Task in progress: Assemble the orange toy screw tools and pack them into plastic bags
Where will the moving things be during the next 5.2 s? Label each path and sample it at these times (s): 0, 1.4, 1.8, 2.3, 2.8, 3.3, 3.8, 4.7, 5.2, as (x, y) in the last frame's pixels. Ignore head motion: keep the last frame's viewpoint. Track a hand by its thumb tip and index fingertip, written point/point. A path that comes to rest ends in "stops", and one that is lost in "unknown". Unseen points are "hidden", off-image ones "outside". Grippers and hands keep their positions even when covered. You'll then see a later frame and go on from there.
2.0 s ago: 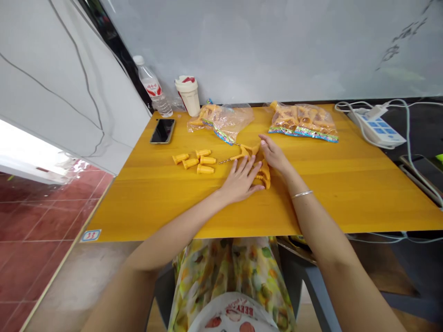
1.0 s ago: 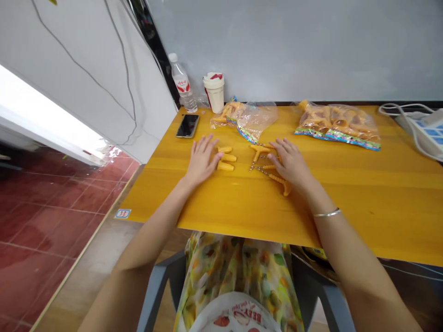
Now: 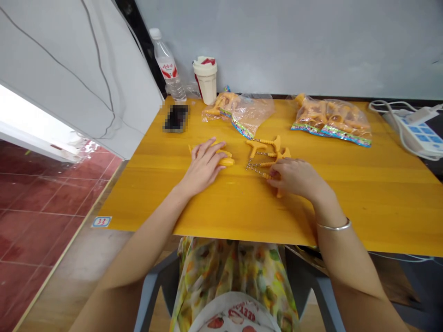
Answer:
orange plastic sleeve: (226, 162) (228, 173) (222, 171) (223, 173) (223, 174) (221, 176) (226, 194) stops
orange plastic sleeve: (225, 154) (225, 154) (225, 154) (225, 154) (225, 154) (225, 154) (225, 154) (232, 156) (238, 165)
orange T-handle corkscrew: (277, 183) (249, 171) (249, 172) (247, 170) (250, 169) (244, 174) (250, 197) stops
orange T-handle corkscrew: (267, 164) (267, 164) (267, 164) (267, 164) (267, 164) (271, 165) (273, 164) (275, 156) (258, 161)
left hand: (223, 165)/(226, 158) (240, 179)/(241, 170) (236, 175)/(236, 170) (235, 175)/(235, 170) (236, 176)/(236, 171) (233, 178)/(231, 174) (237, 192)/(235, 179) (230, 160)/(235, 152) (240, 169)/(242, 160)
right hand: (271, 178)/(273, 178) (244, 175)/(240, 170) (258, 170)/(242, 165) (248, 165)/(237, 175) (246, 171)/(251, 183) (271, 146)/(267, 167) (273, 161)/(272, 158) (275, 158)/(271, 154) (261, 163)/(255, 159)

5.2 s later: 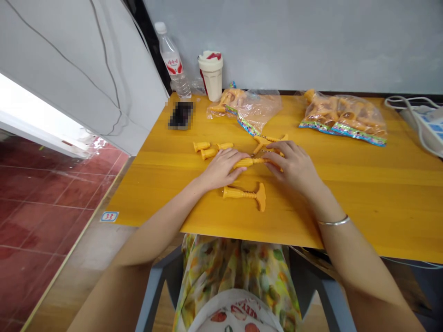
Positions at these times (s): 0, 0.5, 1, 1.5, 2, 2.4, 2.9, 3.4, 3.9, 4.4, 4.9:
orange plastic sleeve: (244, 163) (234, 163) (234, 164) (234, 164) (233, 163) (235, 178) (233, 184) stops
orange plastic sleeve: (225, 146) (225, 146) (225, 146) (225, 146) (225, 146) (225, 146) (224, 148) (234, 149) (232, 150) (242, 162) (238, 166)
orange T-handle corkscrew: (264, 160) (264, 165) (260, 162) (260, 161) (255, 164) (254, 182) stops
orange T-handle corkscrew: (289, 155) (289, 155) (289, 155) (289, 155) (289, 155) (288, 156) (285, 153) (283, 154) (283, 153) (262, 162) (260, 164)
left hand: (246, 167)/(248, 159) (248, 168)/(247, 162) (245, 166)/(248, 160) (246, 165)/(248, 160) (244, 166)/(244, 161) (243, 186)/(243, 181) (226, 151)/(223, 139) (229, 154)/(233, 145) (228, 157)/(231, 147) (235, 165)/(241, 157) (248, 171)/(250, 161)
right hand: (268, 162)/(261, 158) (274, 161)/(258, 154) (266, 153)/(253, 162) (260, 156)/(263, 175) (288, 136)/(282, 166) (303, 128)/(291, 152) (283, 145)/(280, 145) (288, 154)/(286, 154) (278, 154)/(274, 150) (264, 163)/(256, 161) (260, 167)/(252, 165)

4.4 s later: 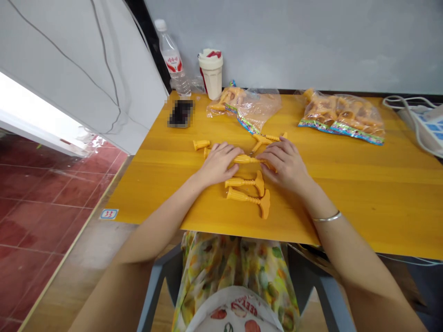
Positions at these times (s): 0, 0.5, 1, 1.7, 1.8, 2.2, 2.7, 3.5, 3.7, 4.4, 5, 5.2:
orange plastic sleeve: (235, 183) (235, 183) (235, 183) (235, 183) (235, 183) (235, 183) (236, 186) (240, 191) stops
orange plastic sleeve: (242, 160) (238, 163) (233, 161) (233, 162) (233, 162) (237, 161) (232, 161) (233, 178) stops
orange plastic sleeve: (207, 152) (207, 152) (207, 152) (207, 152) (207, 152) (207, 152) (207, 152) (213, 154) (221, 152) (235, 161) stops
orange T-handle corkscrew: (256, 183) (256, 183) (256, 183) (256, 183) (256, 183) (256, 183) (259, 191) (263, 196) stops
orange T-handle corkscrew: (262, 160) (259, 161) (261, 160) (263, 162) (264, 163) (264, 158) (252, 160) (256, 178) stops
orange T-handle corkscrew: (262, 141) (262, 141) (262, 141) (262, 141) (262, 141) (262, 141) (262, 141) (260, 142) (261, 150) (253, 160) (261, 156) (258, 157)
left hand: (235, 163)/(241, 155) (248, 168)/(250, 159) (245, 165)/(247, 160) (245, 165)/(246, 158) (246, 166)/(247, 159) (245, 162)/(246, 154) (240, 163)/(238, 161) (219, 158)/(216, 148) (225, 157)/(223, 151) (244, 166)/(245, 159) (243, 163)/(243, 158) (242, 161)/(242, 156)
right hand: (263, 161)/(256, 159) (260, 165)/(251, 163) (267, 156)/(260, 147) (260, 161)/(260, 146) (257, 165)/(260, 164) (263, 152)/(262, 178) (252, 182)/(262, 187) (269, 150)/(261, 139) (261, 151)/(257, 149) (249, 161)/(245, 160) (256, 159)/(254, 165) (267, 150)/(251, 154)

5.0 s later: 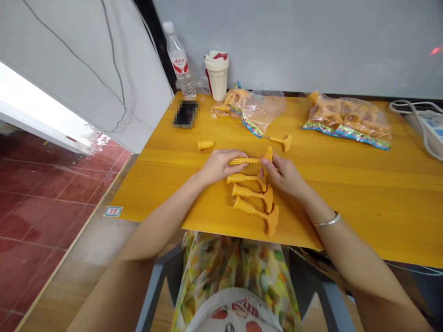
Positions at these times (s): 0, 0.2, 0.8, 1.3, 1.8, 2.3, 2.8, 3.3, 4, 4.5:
orange plastic sleeve: (206, 145) (206, 145) (206, 145) (206, 145) (209, 143) (236, 152) (239, 159) stops
orange T-handle corkscrew: (266, 159) (262, 159) (268, 162) (250, 160) (253, 168) stops
orange T-handle corkscrew: (284, 142) (284, 142) (284, 142) (286, 142) (284, 146) (267, 148) (266, 155) (266, 162) stops
left hand: (246, 164)/(247, 160) (246, 163)/(246, 158) (249, 166)/(248, 161) (239, 164)/(236, 162) (213, 148)/(213, 143) (242, 157)/(242, 151) (247, 162)/(248, 157) (248, 164)/(248, 159) (248, 162)/(246, 156) (249, 165)/(248, 159)
right hand: (260, 161)/(257, 167) (272, 152)/(255, 156) (261, 158)/(260, 170) (285, 146)/(288, 135) (282, 147)/(282, 144) (263, 153)/(262, 147) (261, 155)/(255, 165) (264, 155)/(261, 172) (275, 149)/(276, 173) (261, 160)/(265, 169)

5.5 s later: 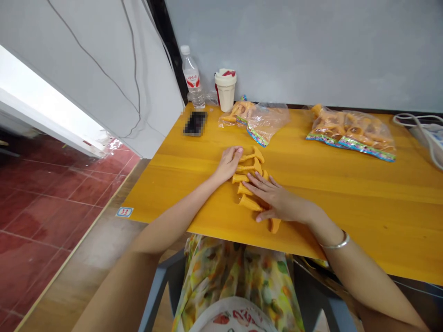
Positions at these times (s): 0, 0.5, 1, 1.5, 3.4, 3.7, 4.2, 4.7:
orange plastic sleeve: (249, 204) (254, 188) stops
orange plastic sleeve: (245, 189) (249, 175) stops
orange plastic sleeve: (242, 169) (250, 161) (248, 149) stops
orange plastic sleeve: (244, 159) (251, 150) (250, 144) stops
orange T-handle corkscrew: (273, 221) (276, 203) (274, 199) stops
orange T-handle corkscrew: (263, 177) (265, 172) (268, 167) stops
orange T-handle corkscrew: (256, 167) (266, 157) (265, 153) stops
orange T-handle corkscrew: (256, 155) (265, 145) stops
black smartphone: (195, 123) (195, 123) (196, 118) (203, 118) hidden (228, 124) stops
left hand: (240, 149)/(243, 151) (253, 135)/(256, 143) (206, 127)/(189, 116) (212, 122)/(196, 109) unknown
right hand: (254, 220)/(242, 183) (255, 195)/(246, 171) (288, 150)/(292, 136) (291, 149)/(293, 139) (287, 152)/(289, 144) stops

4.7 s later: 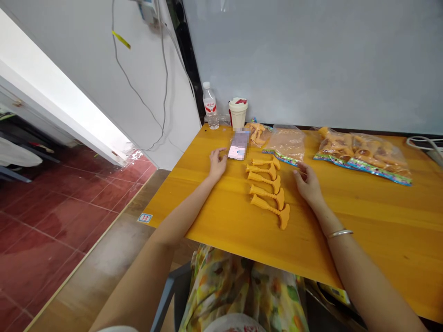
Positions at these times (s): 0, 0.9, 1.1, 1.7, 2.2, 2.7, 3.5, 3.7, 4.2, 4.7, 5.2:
left hand: (225, 156)/(227, 150) (225, 157)/(224, 150) (242, 163)/(240, 157) (257, 163)/(252, 158) (262, 165)/(257, 158) (266, 170)/(260, 160) (241, 157)/(235, 150) (245, 160)/(238, 152) (244, 159)/(236, 150) (242, 159)/(233, 149) (244, 147)/(236, 138)
right hand: (293, 170)/(295, 164) (298, 170)/(296, 168) (297, 172)/(296, 172) (277, 173)/(280, 161) (280, 173)/(278, 163) (284, 172)/(282, 163) stops

